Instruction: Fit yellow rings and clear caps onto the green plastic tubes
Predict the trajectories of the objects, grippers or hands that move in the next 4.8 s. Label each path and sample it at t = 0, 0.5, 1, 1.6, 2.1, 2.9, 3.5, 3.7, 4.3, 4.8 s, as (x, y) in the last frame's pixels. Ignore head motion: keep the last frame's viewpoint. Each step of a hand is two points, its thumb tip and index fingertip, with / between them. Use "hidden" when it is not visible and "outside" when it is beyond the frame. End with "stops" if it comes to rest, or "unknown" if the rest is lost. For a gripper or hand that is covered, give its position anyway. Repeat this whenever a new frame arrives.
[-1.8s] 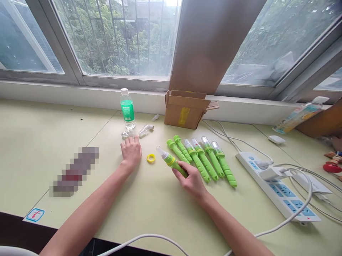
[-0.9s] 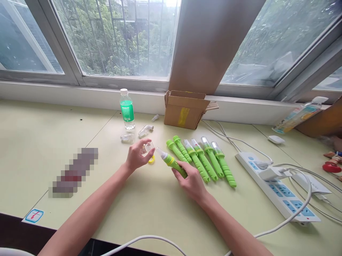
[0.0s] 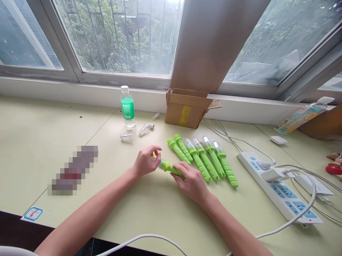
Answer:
left hand: (159, 155)/(162, 152) (159, 154)/(161, 152) (158, 153)/(160, 151) (158, 153)/(160, 151) (158, 153)/(160, 152) (158, 154)/(161, 153) (160, 155)/(162, 154) (160, 152)/(161, 150) (160, 148)/(159, 146) (160, 145)/(161, 149)
right hand: (175, 173)/(172, 169) (175, 174)/(173, 169) (175, 174)/(173, 169) (175, 174)/(174, 170) (175, 173)/(173, 170) (176, 174)/(174, 173) (172, 176)/(173, 181) (172, 174)/(172, 171) (173, 175)/(173, 174) (176, 170)/(174, 165)

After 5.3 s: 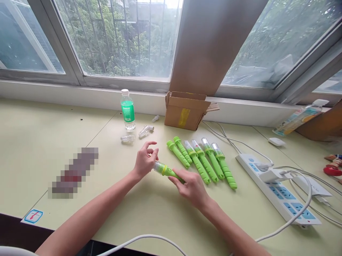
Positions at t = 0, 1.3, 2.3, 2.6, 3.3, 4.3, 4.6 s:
green plastic tube: (173, 174) (173, 175) (173, 171) (172, 172) (172, 176) (193, 158) (208, 154)
clear plastic cap: (158, 167) (158, 168) (158, 166) (159, 166) (157, 169) (180, 144) (199, 139)
left hand: (160, 150)/(157, 146) (163, 156)/(159, 146) (160, 149)/(159, 148) (160, 150)/(158, 145) (160, 157)/(163, 147) stops
right hand: (171, 177)/(171, 180) (171, 176)/(172, 183) (172, 175)/(170, 169) (172, 175)/(171, 169) (170, 178)/(165, 175) (193, 162)/(194, 155) (208, 159)/(210, 151)

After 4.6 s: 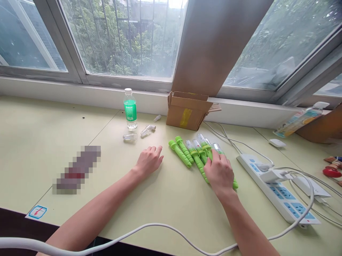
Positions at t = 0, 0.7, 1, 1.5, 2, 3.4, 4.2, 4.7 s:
green plastic tube: (209, 154) (217, 160) (217, 159) (219, 162) stops
clear plastic cap: (201, 139) (210, 144) stops
green plastic tube: (180, 153) (180, 153) (180, 153) (180, 153) (177, 153) (171, 160) (171, 165) (172, 163)
left hand: (161, 157)/(161, 149) (161, 158)/(161, 149) (161, 158)/(160, 150) (157, 159)/(155, 154) (159, 156)/(159, 148) (159, 152)/(159, 153) (161, 151)/(161, 148) (163, 150)/(157, 153)
right hand: (210, 159)/(212, 151) (212, 160)/(213, 154) (212, 160)/(213, 155) (197, 158)/(196, 152) (180, 168)/(176, 159) (176, 171)/(170, 162) (185, 172)/(178, 165) (184, 171)/(178, 165)

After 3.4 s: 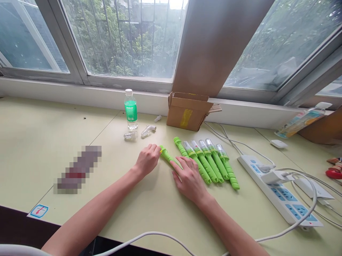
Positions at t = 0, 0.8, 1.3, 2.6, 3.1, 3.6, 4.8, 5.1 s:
green plastic tube: (170, 160) (171, 165) (171, 164) (176, 160) (177, 162) stops
yellow ring: (160, 151) (161, 149) (156, 154) (163, 153) (165, 154) (167, 154) stops
left hand: (159, 152)/(159, 153) (161, 151)/(161, 148) (163, 151)/(157, 154) (168, 157)/(163, 153) (169, 158)/(164, 155) (170, 157)/(164, 156) (171, 161)/(164, 156) (172, 162)/(164, 155)
right hand: (176, 171)/(171, 163) (185, 172)/(178, 165) (185, 172)/(178, 166) (185, 168)/(181, 159) (184, 167)/(179, 159) (184, 167)/(180, 158) (179, 169)/(177, 161) (178, 169)/(176, 163)

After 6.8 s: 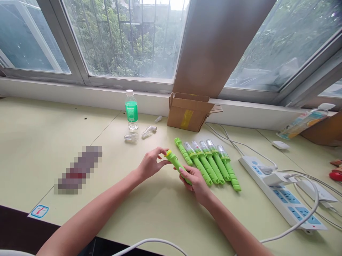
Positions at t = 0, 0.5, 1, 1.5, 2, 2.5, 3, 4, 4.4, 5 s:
right hand: (179, 169)/(176, 174) (178, 169)/(178, 167) (180, 168)/(176, 172) (179, 168)/(178, 174) (179, 169)/(178, 175) (179, 168)/(176, 172) (177, 170)/(177, 170) (175, 172)/(175, 168) (178, 169)/(175, 170) (180, 168)/(178, 176)

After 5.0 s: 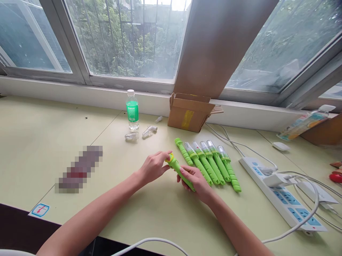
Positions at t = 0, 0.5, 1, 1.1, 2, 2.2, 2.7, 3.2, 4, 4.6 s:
right hand: (181, 169)/(178, 177) (179, 170)/(177, 174) (180, 168)/(176, 172) (180, 168)/(177, 174) (180, 169)/(178, 175) (180, 169)/(178, 176) (179, 170)/(178, 171) (177, 171)/(176, 172) (179, 170)/(175, 170) (179, 169)/(176, 176)

